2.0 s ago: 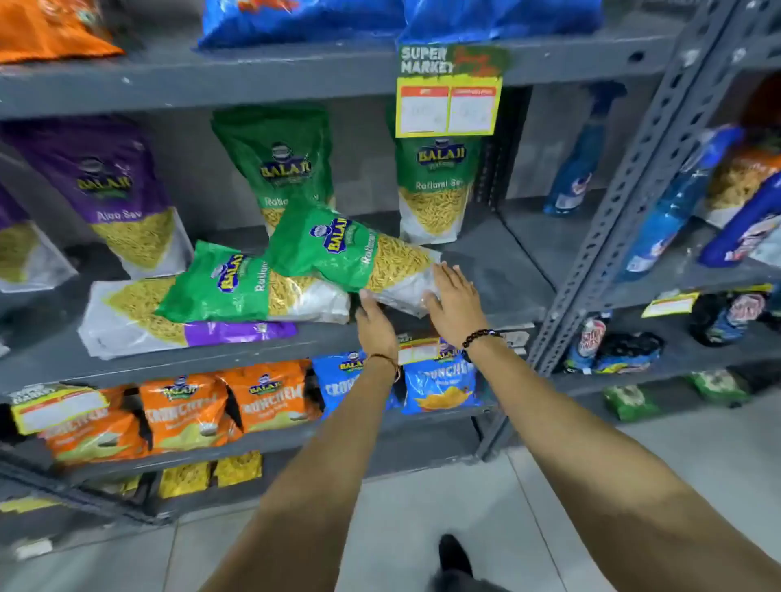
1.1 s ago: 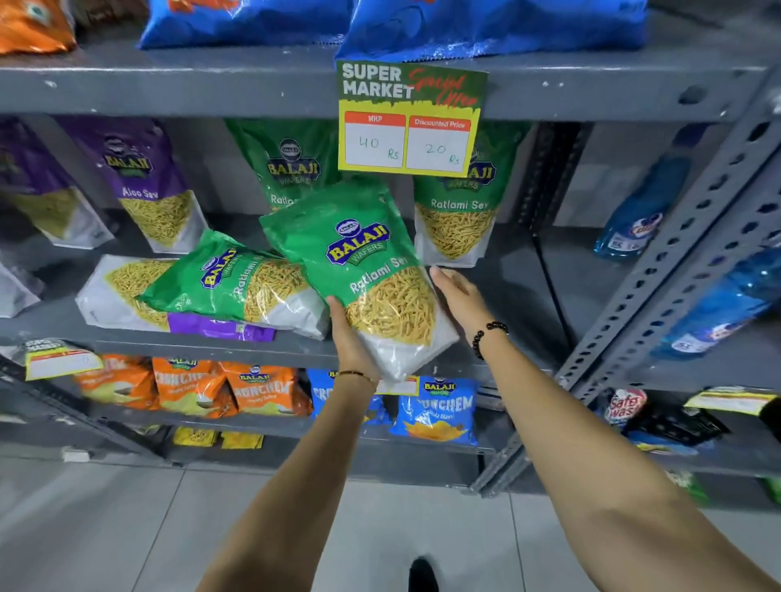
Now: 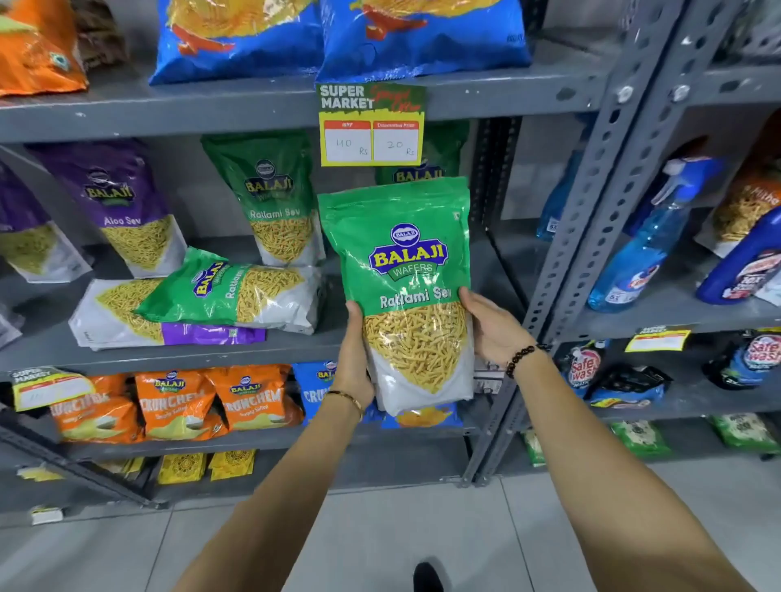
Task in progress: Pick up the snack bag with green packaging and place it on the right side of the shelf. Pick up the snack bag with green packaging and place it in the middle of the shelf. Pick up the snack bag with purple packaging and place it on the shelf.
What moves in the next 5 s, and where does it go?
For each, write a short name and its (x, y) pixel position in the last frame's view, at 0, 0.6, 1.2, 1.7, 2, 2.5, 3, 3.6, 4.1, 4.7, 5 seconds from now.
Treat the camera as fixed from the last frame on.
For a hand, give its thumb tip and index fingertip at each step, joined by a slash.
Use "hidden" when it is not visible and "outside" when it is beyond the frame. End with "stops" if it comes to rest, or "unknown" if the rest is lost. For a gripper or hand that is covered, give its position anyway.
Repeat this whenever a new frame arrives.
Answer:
green Ratlami Sev snack bag: (409, 293) (430, 240) (437, 241) (444, 246) stops
green Ratlami Sev snack bag: (234, 294) (234, 294) (234, 294) (231, 291) (236, 294) (230, 277) (142, 275) (233, 246) (297, 246) (286, 244) (286, 244)
purple Aloo Sev snack bag: (149, 321) (149, 321) (149, 321) (149, 321) (149, 321) (149, 321) (149, 321) (149, 321) (149, 321) (151, 308) (128, 317)
left hand: (359, 297)/(391, 299) (387, 244)/(398, 247) (299, 312)/(318, 325) (245, 292)/(269, 310) (244, 295)/(269, 314) (213, 297)/(245, 310) (118, 301)/(168, 308) (212, 271)/(239, 279) (276, 277)/(287, 273) (154, 270)/(147, 289) (139, 299)/(153, 297)
right hand: (457, 292)/(438, 290) (462, 234)/(458, 236) (404, 292)/(396, 303) (281, 250)/(301, 266) (278, 262)/(287, 266) (283, 286)/(291, 291) (202, 327)/(218, 308) (297, 283)/(307, 281) (342, 274)/(351, 272) (292, 322)/(279, 322) (174, 340)/(167, 340)

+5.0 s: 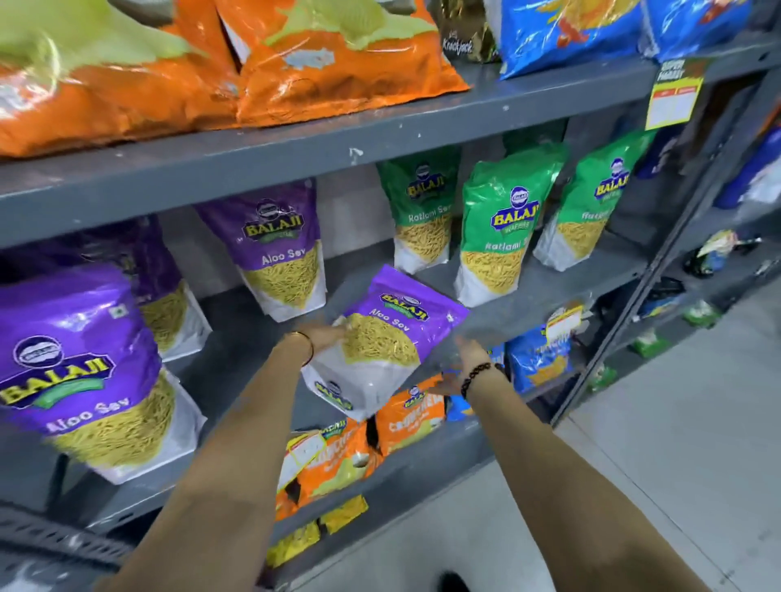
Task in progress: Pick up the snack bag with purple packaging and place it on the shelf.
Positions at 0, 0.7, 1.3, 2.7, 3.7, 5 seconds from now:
purple Aloo Sev snack bag: (382, 339) (388, 311) (354, 298) (312, 303) (311, 303) (271, 323)
left hand: (353, 326)/(344, 325) (343, 351)/(342, 360) (313, 351)/(315, 328) (311, 385)/(286, 366) (302, 379)/(282, 366) (476, 318)/(445, 303)
right hand: (444, 344)/(433, 348) (420, 322)/(418, 325) (405, 306)/(398, 294) (346, 373)/(345, 335) (339, 369)/(350, 339) (512, 297)/(533, 277)

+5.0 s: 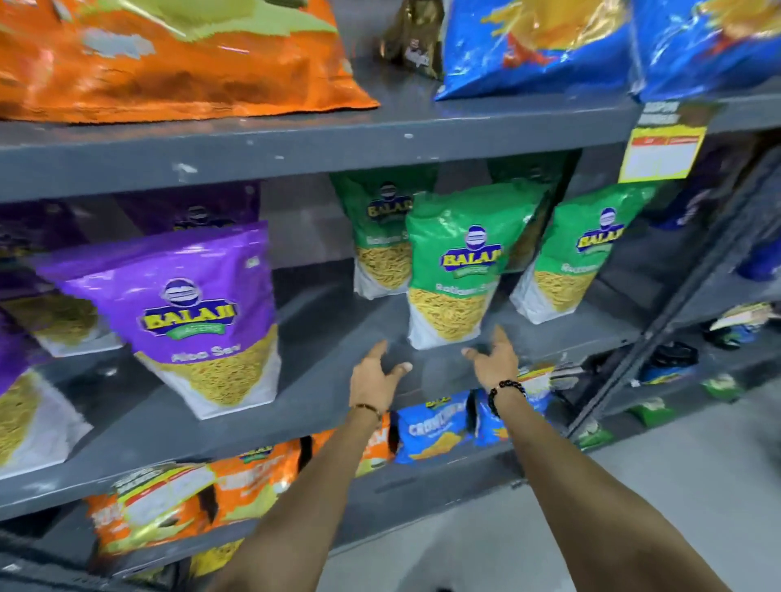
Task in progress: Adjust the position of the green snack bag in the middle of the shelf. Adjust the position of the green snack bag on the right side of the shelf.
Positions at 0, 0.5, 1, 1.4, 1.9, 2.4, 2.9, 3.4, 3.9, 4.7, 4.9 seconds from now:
green Ratlami Sev snack bag: (582, 251) (582, 251) (582, 251) (582, 251) (582, 251) (582, 251) (582, 251) (557, 254) (550, 259) stops
green Ratlami Sev snack bag: (464, 266) (459, 266) (431, 276) stops
left hand: (411, 366)/(386, 341) (430, 342)/(415, 331) (402, 355)/(387, 343) (404, 358)/(388, 345) (404, 358)/(386, 345) (406, 359)/(388, 347) (473, 375)/(452, 365) (545, 311)/(505, 294) (557, 317)/(525, 302) stops
right hand: (464, 348)/(497, 327) (464, 335)/(469, 310) (440, 349)/(445, 324) (443, 357)/(447, 328) (443, 355)/(448, 332) (453, 354)/(465, 324) (529, 342)/(541, 331) (566, 306)/(583, 276) (566, 314)/(568, 278) stops

